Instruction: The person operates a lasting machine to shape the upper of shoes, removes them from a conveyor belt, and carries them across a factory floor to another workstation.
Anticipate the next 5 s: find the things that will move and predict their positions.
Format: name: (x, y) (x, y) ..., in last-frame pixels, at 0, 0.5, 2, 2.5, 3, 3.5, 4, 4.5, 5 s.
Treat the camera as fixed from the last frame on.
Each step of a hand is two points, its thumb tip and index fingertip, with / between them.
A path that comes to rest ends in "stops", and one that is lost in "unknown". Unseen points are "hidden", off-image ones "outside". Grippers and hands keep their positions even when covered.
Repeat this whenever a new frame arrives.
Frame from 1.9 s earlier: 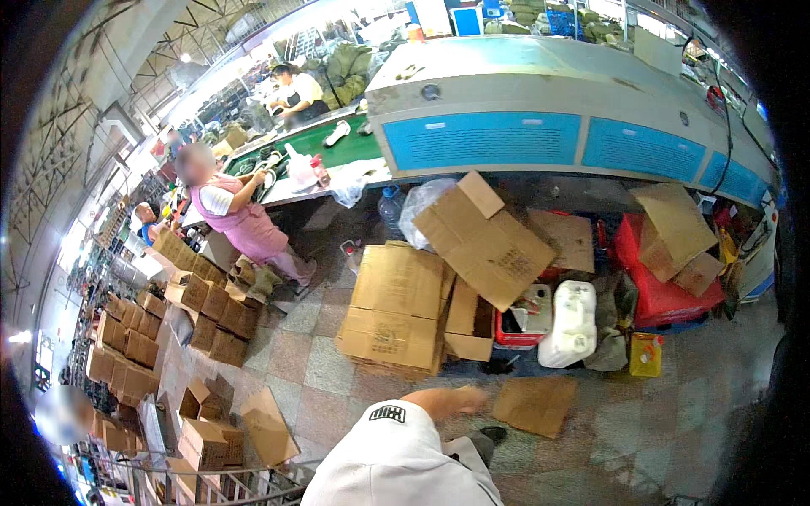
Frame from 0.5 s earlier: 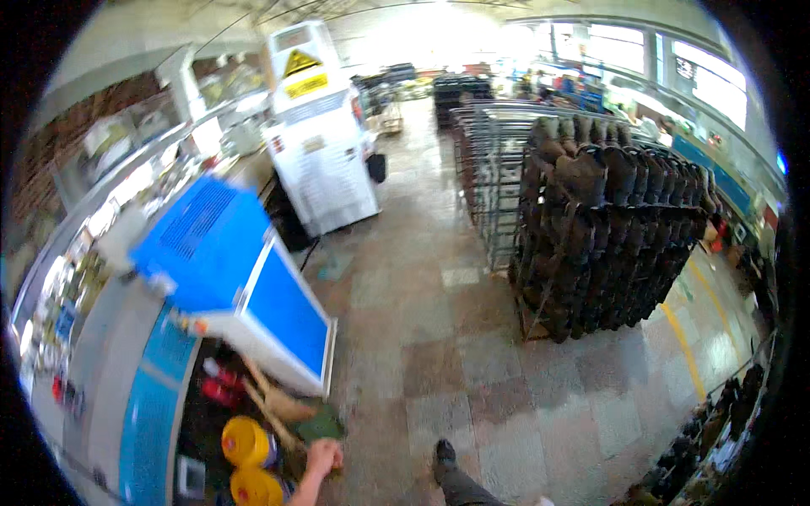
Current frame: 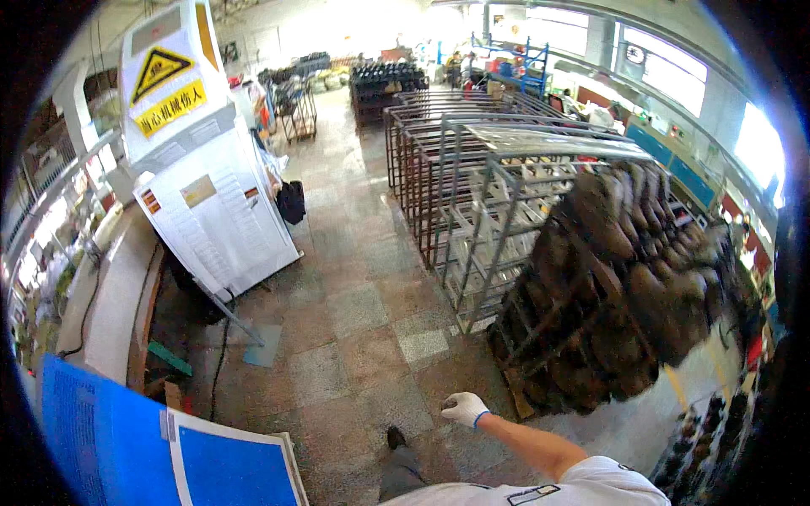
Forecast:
black laced shoe on a last: hidden hidden (167, 205) (167, 205) (167, 205) (168, 204) (167, 175) (191, 151) (203, 150)
left hand: (365, 505)/(360, 505) (302, 259)/(305, 264) (251, 132)/(252, 134) (208, 149)/(207, 151) (204, 158)/(206, 161) (208, 156)/(211, 158) (207, 158)/(209, 159) (196, 151)/(197, 155) (209, 148)/(213, 150)
right hand: (443, 418)/(446, 408) (380, 220)/(381, 222) (256, 78)/(257, 75) (212, 119)/(210, 119) (197, 170)/(199, 170) (170, 205)/(171, 206) (176, 174)/(165, 176) (187, 155)/(193, 158) (199, 154)/(203, 158)

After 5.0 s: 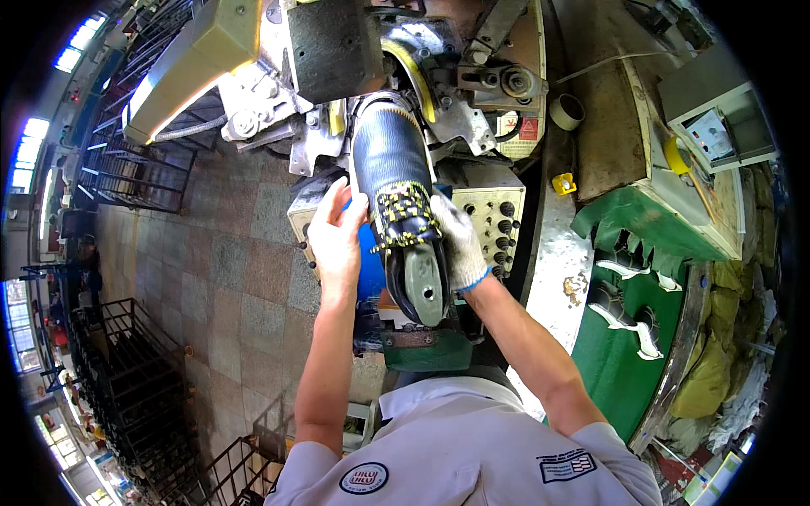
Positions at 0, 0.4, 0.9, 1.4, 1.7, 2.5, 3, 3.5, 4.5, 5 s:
black laced shoe on a last: (402, 209) (398, 193) (394, 195) (397, 192) (398, 197) (388, 197) (360, 227) (331, 220) (369, 186) (364, 333)
black laced shoe on a last: (611, 305) (611, 305) (611, 305) (611, 305) (611, 305) (611, 305) (611, 305) (610, 323) (482, 288) (405, 232)
left hand: (362, 198)/(347, 182) (363, 196)/(396, 196) (360, 189)/(395, 193) (358, 183)/(397, 195) (361, 188)/(396, 194) (361, 190)/(373, 192) (383, 214)/(346, 197) (341, 209)/(312, 196) (402, 234)/(366, 198) (369, 200)/(358, 175)
right hand: (434, 201)/(417, 190) (427, 183)/(414, 186) (422, 181)/(410, 183) (426, 176)/(405, 183) (426, 179)/(405, 186) (415, 184)/(401, 187) (566, 324)/(558, 326) (605, 314)/(609, 320) (522, 300)/(477, 281) (439, 215)/(419, 213)

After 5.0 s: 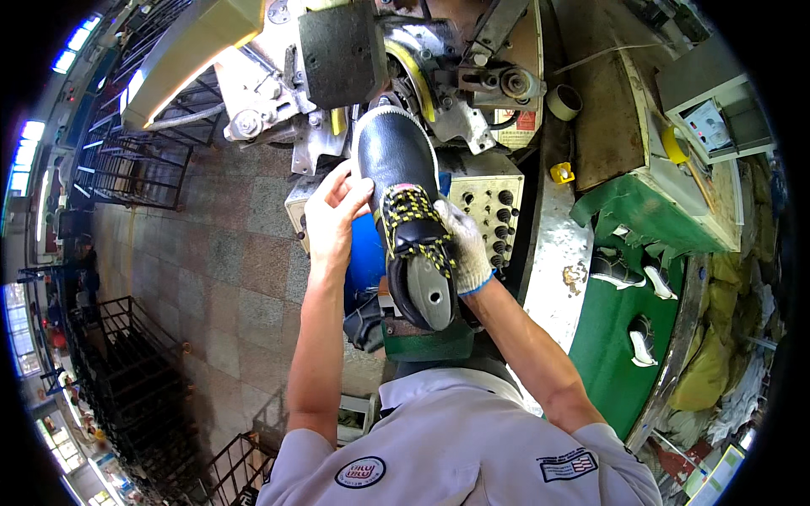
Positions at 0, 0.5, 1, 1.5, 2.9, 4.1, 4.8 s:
black laced shoe on a last: (363, 324) (363, 324) (363, 324) (363, 324) (363, 324) (545, 324) (574, 402)
black laced shoe on a last: (405, 218) (386, 187) (378, 182) (378, 181) (378, 202) stops
left hand: (368, 186)/(357, 162) (348, 179)/(373, 182) (339, 173)/(373, 178) (339, 174)/(372, 179) (389, 279)/(379, 264) (543, 302)/(536, 267) (527, 318)/(524, 303)
right hand: (439, 200)/(418, 199) (415, 173)/(406, 164) (409, 171)/(424, 156) (409, 168)/(423, 151) (492, 217)/(496, 198) (595, 303)/(574, 259) (601, 367)/(595, 379)

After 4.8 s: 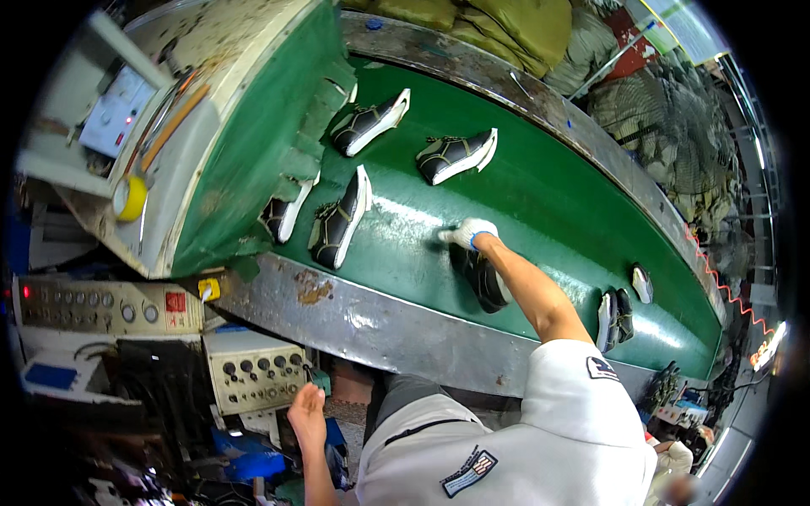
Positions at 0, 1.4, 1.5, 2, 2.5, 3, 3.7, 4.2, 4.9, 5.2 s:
black laced shoe on a last: (457, 156) (284, 322) (281, 326) (283, 317) (267, 327) (253, 422) (229, 466) (223, 461) (220, 466) (217, 469)
left hand: (322, 391)/(312, 383) (237, 348)/(247, 330) (237, 350)/(243, 333) (233, 337)/(241, 328) (241, 358)/(248, 350) (200, 461)/(186, 447) (222, 495)/(218, 492) (221, 485)/(219, 464) (216, 491)/(220, 470) (214, 493)/(219, 472)
right hand: (445, 231)/(467, 229) (331, 359)/(329, 308) (329, 361)/(325, 311) (326, 347)/(329, 298) (318, 352)/(311, 306) (288, 463)/(253, 422) (213, 472)/(210, 462) (206, 464)/(204, 454) (209, 464)/(210, 461) (206, 468)/(210, 468)

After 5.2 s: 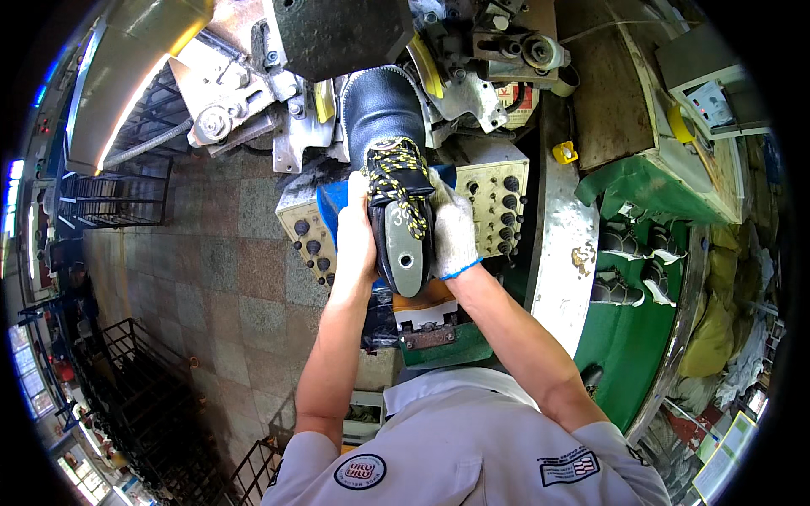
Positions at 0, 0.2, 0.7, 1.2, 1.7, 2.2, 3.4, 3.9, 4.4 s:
black laced shoe on a last: (380, 323) (380, 323) (380, 323) (380, 323) (380, 323) (400, 262) (597, 352) (593, 390) (589, 415)
black laced shoe on a last: (394, 181) (388, 183) (395, 186) (398, 190) (402, 200) (423, 198) (372, 190) (388, 192) (581, 339)
left hand: (351, 178)/(391, 185) (344, 175)/(388, 186) (352, 182)/(393, 190) (356, 184)/(395, 186) (355, 184)/(392, 185) (415, 283)/(391, 275) (414, 228)/(360, 207) (403, 235)/(379, 212) (487, 332)/(490, 291)
right hand: (434, 171)/(410, 172) (427, 174)/(406, 171) (433, 174)/(411, 171) (430, 176)/(410, 183) (432, 170)/(413, 175) (559, 268)/(552, 254) (598, 303)/(600, 294) (573, 295)/(579, 275) (614, 297)/(582, 247)

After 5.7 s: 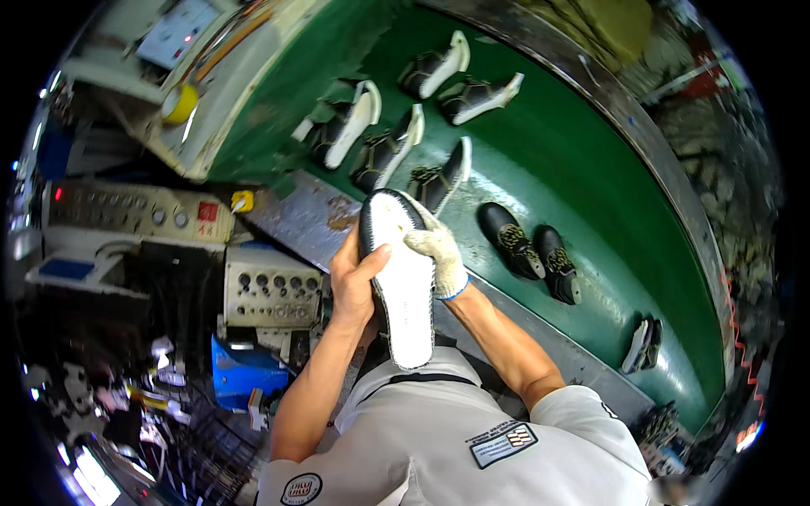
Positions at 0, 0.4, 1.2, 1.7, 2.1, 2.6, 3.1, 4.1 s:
black laced shoe on a last: (400, 278) (529, 224) (523, 288) stops
black laced shoe on a last: (442, 180) (442, 180) (298, 301) (231, 372) (211, 381) (215, 374) (222, 371) (198, 405)
left hand: (387, 249)/(380, 216) (407, 258)/(400, 248) (240, 308)/(239, 293) (205, 396)/(202, 390) (195, 404)/(199, 392) (196, 399)/(202, 380) (204, 395)/(212, 379) (209, 400)/(206, 408)
right hand: (408, 237)/(399, 199) (501, 178)/(505, 187) (295, 297)/(284, 298) (207, 375)/(210, 367) (187, 384)/(193, 376) (189, 376)/(196, 372) (194, 373)/(204, 374) (343, 254)/(352, 251)

